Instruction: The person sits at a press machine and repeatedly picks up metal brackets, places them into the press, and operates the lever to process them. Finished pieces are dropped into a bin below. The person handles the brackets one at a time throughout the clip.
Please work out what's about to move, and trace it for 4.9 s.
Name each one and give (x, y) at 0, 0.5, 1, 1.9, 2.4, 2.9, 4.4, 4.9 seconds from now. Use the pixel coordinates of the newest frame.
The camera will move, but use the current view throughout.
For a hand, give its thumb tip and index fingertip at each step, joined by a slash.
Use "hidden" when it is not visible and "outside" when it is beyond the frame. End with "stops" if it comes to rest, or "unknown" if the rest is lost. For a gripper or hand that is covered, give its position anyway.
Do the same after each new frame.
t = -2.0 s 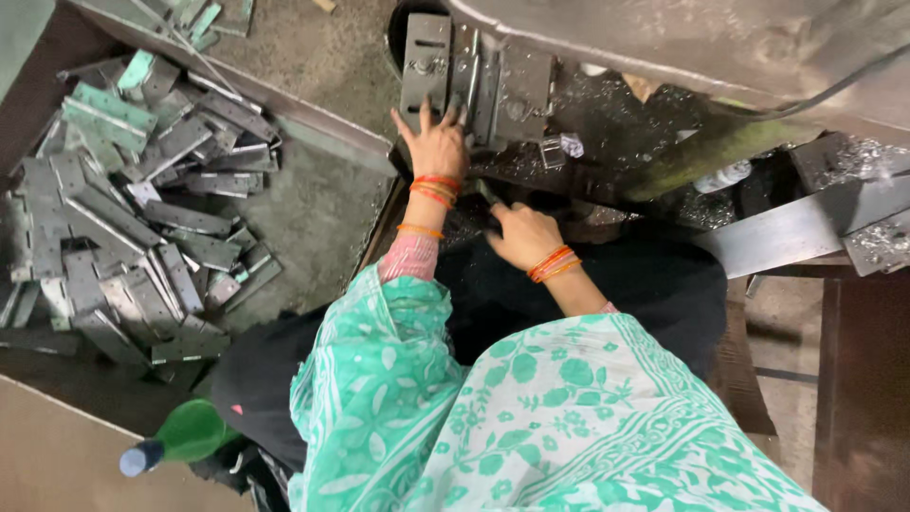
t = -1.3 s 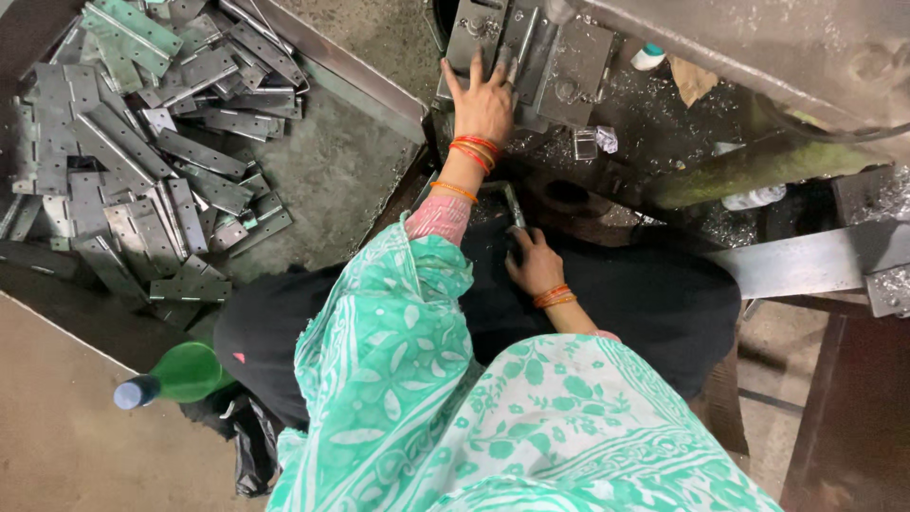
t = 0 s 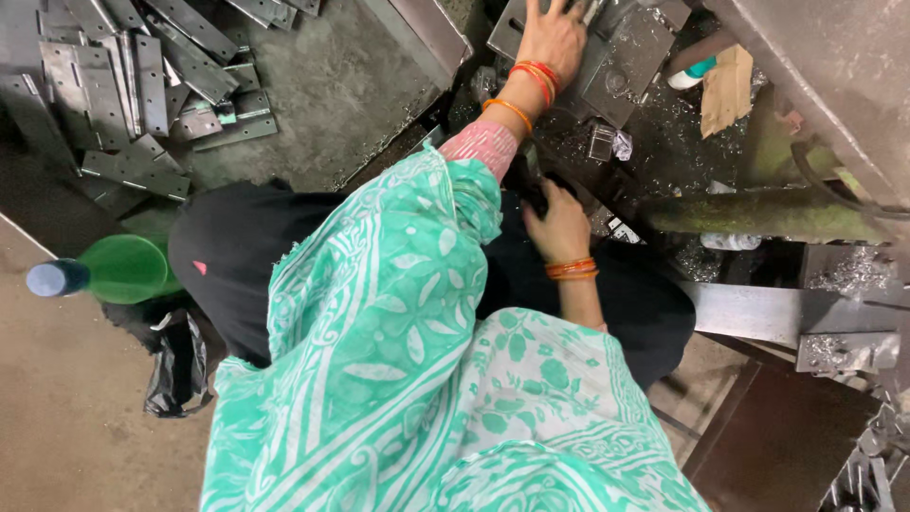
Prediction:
metal crank lever with black grip: (532, 168) (517, 192) (513, 163) (530, 181) (530, 181) (530, 181) (519, 177) (520, 175)
steel hinge bracket: (594, 13) outside (541, 59) (522, 72) (527, 96) (567, 96) (544, 46) (551, 38)
left hand: (572, 40)/(575, 29) (571, 38)/(576, 9) (505, 122)/(513, 90) (477, 96)/(502, 64) (480, 81)/(484, 63) (502, 61)/(510, 24) (503, 99)/(509, 78) (517, 86)/(521, 65)
right hand: (521, 209)/(539, 183) (499, 228)/(511, 205) (498, 204)/(513, 179) (539, 217)/(583, 181) (554, 173)/(581, 143) (578, 139)/(593, 122) (487, 223)/(504, 192) (490, 217)/(507, 191)

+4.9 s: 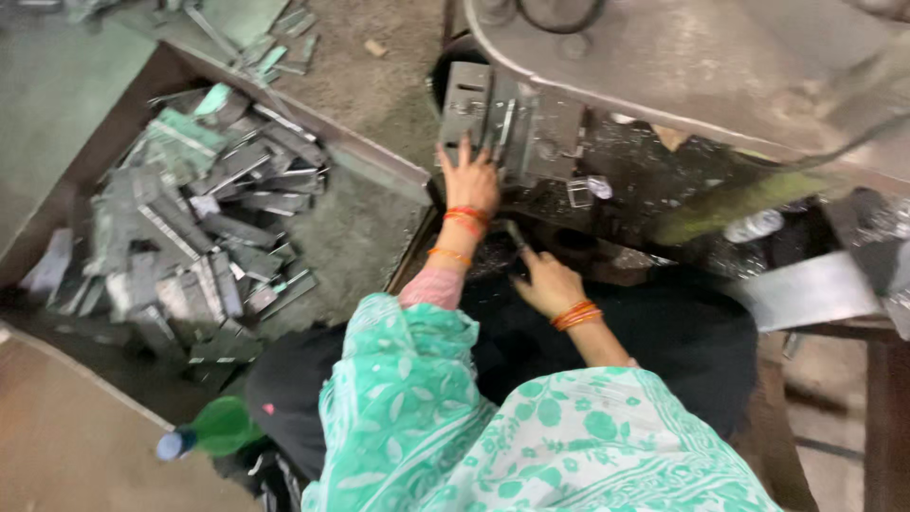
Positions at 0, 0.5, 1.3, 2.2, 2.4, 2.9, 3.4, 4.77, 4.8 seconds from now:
steel hinge bracket: (508, 127) (509, 118) (516, 106) (513, 92) (513, 97) (514, 87) (512, 92) stops
left hand: (495, 172)/(494, 155) (502, 158)/(497, 143) (503, 157)/(504, 139) (512, 130)/(506, 124) (510, 131)/(508, 119) (516, 131)/(513, 115) (512, 134)/(509, 120) (351, 239)/(326, 240) (351, 239)/(325, 240)
right hand: (515, 286)/(523, 258) (516, 299)/(518, 271) (518, 296)/(522, 268) (521, 285)/(529, 255) (525, 277)/(532, 249) (520, 286)/(532, 264) (517, 271)/(533, 253) outside/(845, 272) outside/(891, 280)

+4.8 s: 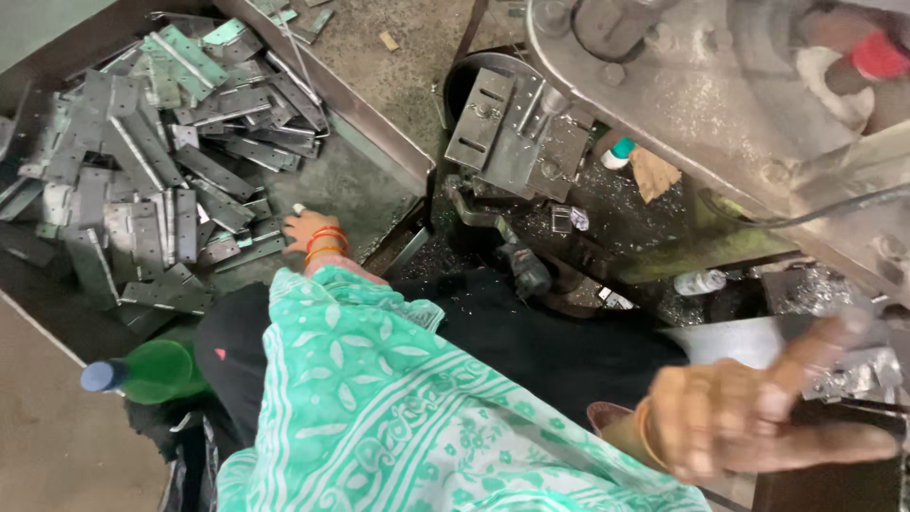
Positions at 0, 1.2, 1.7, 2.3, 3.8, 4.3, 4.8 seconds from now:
steel hinge bracket: hidden hidden hidden hidden hidden (177, 173) (262, 148)
left hand: (325, 213)/(297, 208) (280, 209)/(236, 200) (295, 212)/(260, 206) (291, 210)/(254, 199) (193, 157)/(165, 136) (171, 178)/(132, 164) (307, 174)/(281, 168)
right hand: (860, 453)/(829, 320) (713, 475)/(782, 426) (502, 293)/(514, 251) (689, 454)/(818, 370) (541, 285)/(543, 240) (546, 282)/(547, 241) (541, 277)/(541, 236)

